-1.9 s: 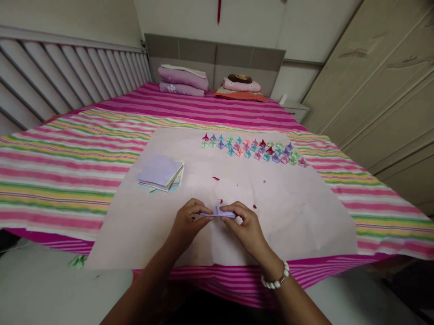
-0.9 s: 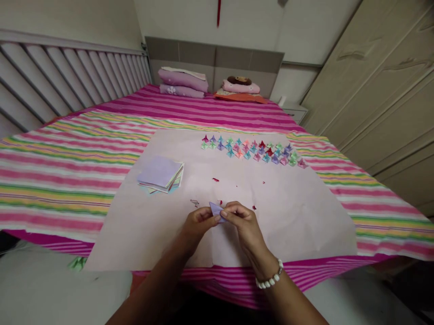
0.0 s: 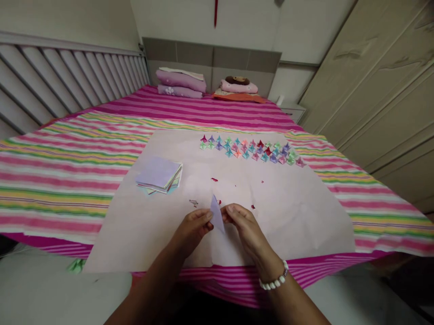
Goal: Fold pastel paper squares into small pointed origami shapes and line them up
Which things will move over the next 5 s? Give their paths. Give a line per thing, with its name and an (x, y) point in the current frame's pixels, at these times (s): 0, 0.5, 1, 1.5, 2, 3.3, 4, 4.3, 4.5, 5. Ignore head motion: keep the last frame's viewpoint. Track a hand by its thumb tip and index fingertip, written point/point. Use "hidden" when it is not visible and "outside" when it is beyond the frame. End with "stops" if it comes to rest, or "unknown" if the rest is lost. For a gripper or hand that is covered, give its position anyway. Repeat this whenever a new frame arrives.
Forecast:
left hand: (214, 212)/(217, 215) (217, 218)/(218, 222) (215, 215)/(218, 215) (215, 213)/(216, 214) (214, 217)/(216, 212) (215, 213)/(211, 204) (212, 204)/(210, 213) (215, 209)/(211, 203) (216, 214)/(207, 206) (214, 216)/(206, 208)
right hand: (227, 207)/(222, 214) (223, 209)/(224, 218) (220, 218)/(220, 220) (218, 216)/(219, 219) (224, 216)/(218, 214) (218, 215)/(218, 213) (210, 222)/(211, 233) (216, 218)/(222, 223) (219, 215)/(224, 219) (217, 218)/(218, 203)

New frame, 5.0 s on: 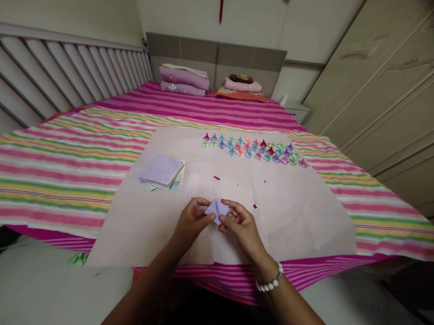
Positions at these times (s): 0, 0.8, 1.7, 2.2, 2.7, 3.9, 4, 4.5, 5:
left hand: (217, 215)/(209, 206) (217, 216)/(220, 212) (220, 219)/(212, 198) (214, 210)/(213, 207) (217, 219)/(218, 208) (210, 208)/(209, 213) (212, 210)/(213, 207) (217, 214)/(219, 213) (217, 217)/(213, 216)
right hand: (220, 216)/(221, 202) (222, 216)/(224, 213) (221, 214)/(224, 203) (226, 210)/(229, 192) (221, 215)/(224, 201) (220, 214)/(222, 219) stops

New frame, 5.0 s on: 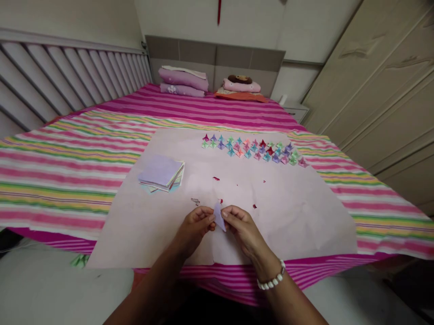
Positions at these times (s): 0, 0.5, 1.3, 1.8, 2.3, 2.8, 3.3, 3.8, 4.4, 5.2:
left hand: (216, 217)/(213, 216) (218, 214)/(218, 212) (218, 221)/(227, 212) (219, 212)/(216, 210) (219, 204)/(213, 219) (218, 213)/(214, 206) (221, 216)/(216, 211) (222, 219)/(217, 217) (216, 214)/(218, 215) (221, 218)/(216, 221)
right hand: (222, 212)/(221, 219) (220, 215)/(218, 215) (224, 212)/(221, 210) (219, 214)/(222, 223) (215, 218)/(220, 231) (218, 216)/(219, 226) (221, 218)/(223, 210) (219, 219)/(220, 215) (223, 218)/(223, 216) (220, 217)/(224, 211)

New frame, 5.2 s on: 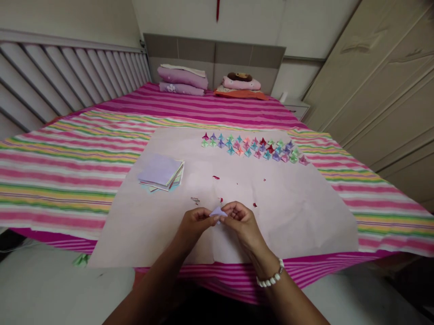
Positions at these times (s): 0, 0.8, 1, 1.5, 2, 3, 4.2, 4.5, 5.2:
lavender folded origami piece: (218, 212) (218, 213) (218, 213) (217, 212) (217, 214) (216, 175) (220, 168) (219, 168) (214, 172)
left hand: (220, 217)/(216, 220) (219, 219)/(218, 210) (218, 217)/(221, 211) (215, 214)/(218, 213) (216, 211)/(213, 218) (214, 169)/(211, 178) (218, 168)/(218, 168) (216, 168)/(218, 167) (212, 170)/(214, 170)
right hand: (219, 216)/(223, 210) (221, 215)/(227, 207) (221, 215)/(227, 207) (218, 215)/(218, 209) (221, 211)/(223, 216) (218, 173)/(221, 178) (222, 164)/(225, 171) (220, 162)/(222, 172) (216, 168)/(214, 169)

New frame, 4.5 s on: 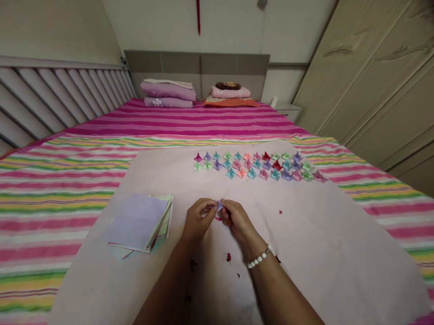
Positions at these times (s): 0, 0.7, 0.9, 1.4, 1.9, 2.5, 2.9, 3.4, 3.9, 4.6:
left hand: (216, 208)/(218, 205) (210, 207)/(213, 206) (209, 206)/(212, 206) (206, 207)/(210, 207) (207, 206)/(210, 207) (205, 210)/(213, 207) (207, 209)/(214, 205) (210, 209)/(215, 205) (210, 208)/(215, 204) (207, 206)/(214, 205)
right hand: (221, 198)/(224, 212) (216, 205)/(213, 206) (217, 205)/(214, 206) (218, 205)/(215, 207) (219, 206)/(216, 209) (222, 208)/(217, 208) (220, 206)/(218, 210) (222, 209)/(217, 208) stops

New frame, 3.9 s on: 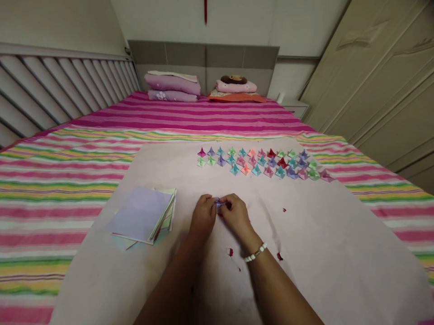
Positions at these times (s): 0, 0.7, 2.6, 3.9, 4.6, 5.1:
lavender folded origami piece: (218, 204) (217, 204) (222, 173) stops
right hand: (225, 206)/(218, 202) (227, 206)/(217, 204) (158, 215)/(156, 209) (145, 239)/(147, 233) (153, 234)/(157, 222) (153, 228)/(153, 229)

